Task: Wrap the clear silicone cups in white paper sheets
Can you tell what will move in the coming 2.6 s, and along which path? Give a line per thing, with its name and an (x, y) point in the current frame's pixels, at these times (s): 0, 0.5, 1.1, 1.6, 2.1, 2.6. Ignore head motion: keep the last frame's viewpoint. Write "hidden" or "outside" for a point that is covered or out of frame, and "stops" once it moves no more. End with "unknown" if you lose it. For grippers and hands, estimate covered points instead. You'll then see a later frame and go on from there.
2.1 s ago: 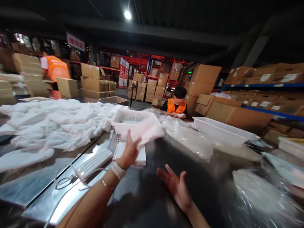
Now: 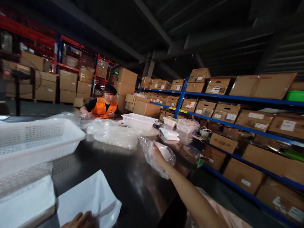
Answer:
clear silicone cups: hidden hidden (168, 184) (132, 193) (138, 177) (138, 174)
clear plastic bag of cups: (158, 156) (158, 162) (159, 170) stops

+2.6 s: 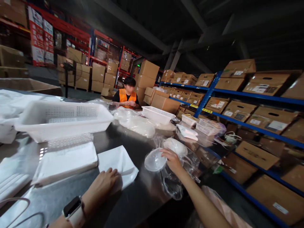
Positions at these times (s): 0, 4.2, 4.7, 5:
white paper sheet: (118, 167) hidden (125, 161) (126, 169)

